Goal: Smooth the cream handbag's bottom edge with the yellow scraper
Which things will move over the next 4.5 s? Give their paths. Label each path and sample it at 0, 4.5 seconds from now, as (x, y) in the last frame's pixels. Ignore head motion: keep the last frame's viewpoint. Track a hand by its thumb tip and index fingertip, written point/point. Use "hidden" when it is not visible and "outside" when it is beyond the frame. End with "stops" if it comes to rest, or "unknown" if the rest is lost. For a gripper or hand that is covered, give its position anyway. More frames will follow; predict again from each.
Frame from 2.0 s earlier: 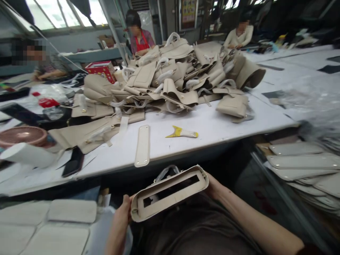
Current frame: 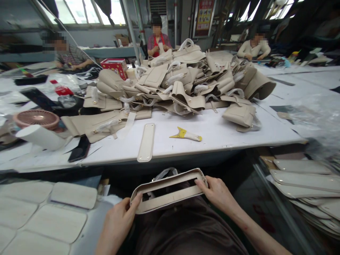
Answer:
cream handbag: (168, 192) outside
left hand: (142, 194)/(136, 213) outside/(82, 246)
right hand: (199, 179)/(208, 191) (155, 217)/(167, 142)

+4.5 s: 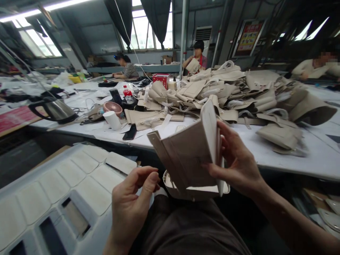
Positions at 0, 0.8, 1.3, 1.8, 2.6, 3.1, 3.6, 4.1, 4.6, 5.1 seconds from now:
cream handbag: (194, 190) (187, 188) (184, 190) (181, 194) (180, 194) (177, 193) (178, 189) stops
cream base panel with divider: (191, 150) (195, 159) (196, 171) (188, 179) (193, 180) (196, 180) (199, 176) stops
left hand: (156, 175)/(156, 171) (160, 179)/(169, 177) (162, 178)/(172, 175) (162, 175)/(177, 173) (161, 175)/(175, 175) (166, 178)/(168, 180) (162, 174)/(164, 180) (167, 172)/(165, 181) stops
right hand: (201, 165)/(216, 125) (202, 169)/(211, 145) (202, 179)/(191, 157) (195, 192)/(182, 175) (185, 183)/(182, 180) (184, 183)/(178, 179) (185, 183)/(178, 181) (184, 181)/(179, 181) (184, 181)/(174, 179) (184, 182)/(173, 178)

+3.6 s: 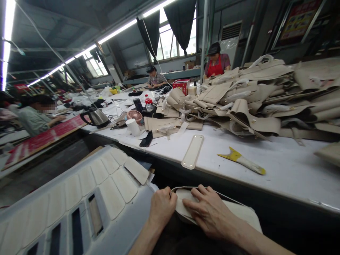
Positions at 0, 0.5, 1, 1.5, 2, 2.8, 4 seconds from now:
right hand: (195, 213)/(187, 209) (194, 211)/(188, 208) (194, 211)/(183, 204) (194, 211)/(182, 201) (194, 213)/(183, 201) (189, 207)/(172, 193) unknown

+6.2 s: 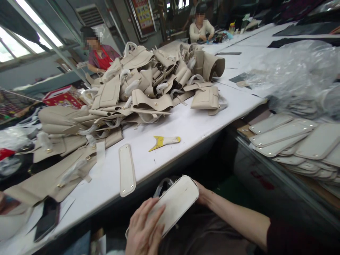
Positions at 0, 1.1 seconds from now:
cream handbag: (173, 215) (160, 216)
cream base panel with divider: (167, 208) (158, 214)
left hand: (157, 222)/(164, 206) (188, 192)/(191, 194)
right hand: (184, 175)/(177, 187) (189, 175)/(185, 184)

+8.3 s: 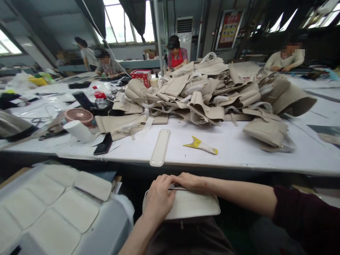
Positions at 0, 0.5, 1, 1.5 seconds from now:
cream handbag: (183, 215) (181, 212) (175, 212) (179, 211)
cream base panel with divider: (183, 204) (180, 207) (177, 209) (181, 208)
left hand: (172, 190)/(178, 187) (162, 192)/(164, 191) unknown

